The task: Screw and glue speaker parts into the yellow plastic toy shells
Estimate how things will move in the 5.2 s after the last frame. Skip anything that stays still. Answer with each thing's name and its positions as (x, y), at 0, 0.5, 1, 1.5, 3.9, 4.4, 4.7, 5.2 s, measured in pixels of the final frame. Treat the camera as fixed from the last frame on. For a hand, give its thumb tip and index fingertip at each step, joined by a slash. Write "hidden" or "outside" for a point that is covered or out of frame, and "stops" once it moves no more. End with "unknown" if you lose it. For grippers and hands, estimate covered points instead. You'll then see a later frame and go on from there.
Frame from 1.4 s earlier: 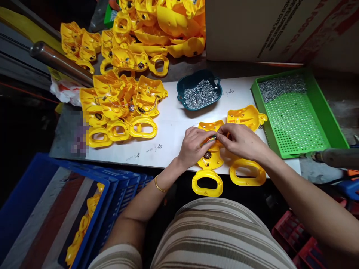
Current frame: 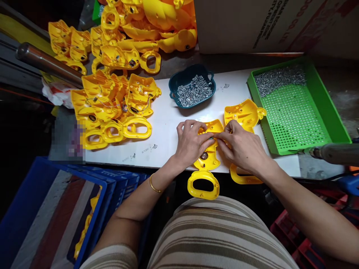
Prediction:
yellow plastic toy shell: (206, 158) (205, 157) (205, 157) (204, 156) (206, 159) (206, 160) (204, 158) (191, 155)
gray electric screwdriver: (339, 154) (339, 154) outside hidden hidden (296, 101) (284, 99) outside
left hand: (213, 140)/(213, 135) (213, 140)/(212, 135) (212, 139)/(212, 136) (212, 137)/(212, 134) (214, 138)/(211, 138) (214, 137)/(211, 136) (213, 138)/(211, 136) (204, 139)/(205, 135)
right hand: (220, 139)/(216, 136) (265, 171)/(257, 155) outside outside unknown

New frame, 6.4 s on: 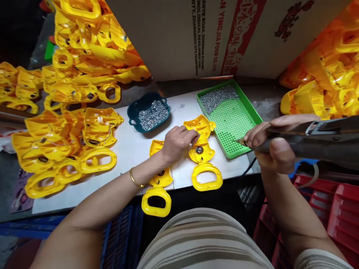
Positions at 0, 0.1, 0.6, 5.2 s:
gray electric screwdriver: (314, 140) (324, 138) (332, 114) hidden
right hand: (273, 142)/(276, 127) (275, 138)/(282, 124) (267, 120)/(269, 110) unknown

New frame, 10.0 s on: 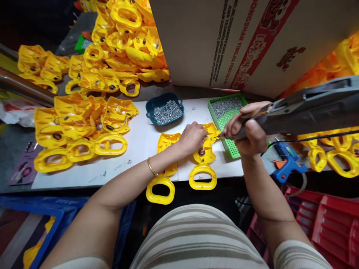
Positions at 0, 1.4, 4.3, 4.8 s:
yellow plastic toy shell: (167, 167) (178, 154) (182, 149) (182, 149)
gray electric screwdriver: (300, 112) (291, 167) (297, 172) (302, 179)
left hand: (202, 136)/(205, 137) (204, 192)/(206, 177) unknown
right hand: (250, 122)/(247, 113) (267, 170)/(269, 154) (261, 174)/(260, 158) (272, 185)/(263, 163)

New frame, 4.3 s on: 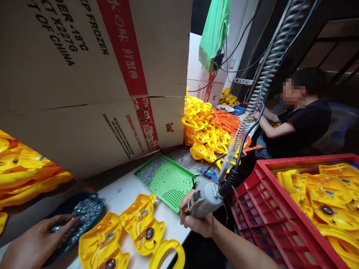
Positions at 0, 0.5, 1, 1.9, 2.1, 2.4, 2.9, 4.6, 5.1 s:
gray electric screwdriver: (202, 200) (205, 204) (207, 205) (184, 265) (181, 262) (188, 250) (181, 232) (189, 191) (185, 204)
right hand: (185, 224)/(181, 208) (190, 228)/(183, 212) (194, 232)/(186, 213) outside outside/(169, 265) outside/(171, 259) (173, 247)/(169, 233) (170, 226)/(163, 213) (163, 233)/(159, 219)

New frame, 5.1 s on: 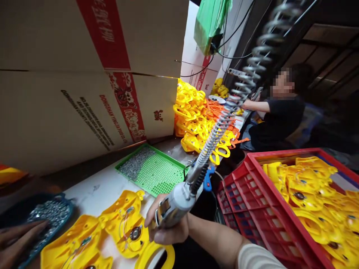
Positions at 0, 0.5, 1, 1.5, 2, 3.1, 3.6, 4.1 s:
gray electric screwdriver: (175, 205) (185, 205) (158, 259) (152, 263) (148, 266) (136, 261) (149, 212) (145, 219)
right hand: (148, 246)/(144, 226) (161, 250)/(155, 224) outside/(153, 258) outside/(136, 268) outside/(135, 263) outside/(129, 260) (123, 254)/(119, 231) outside/(119, 249)

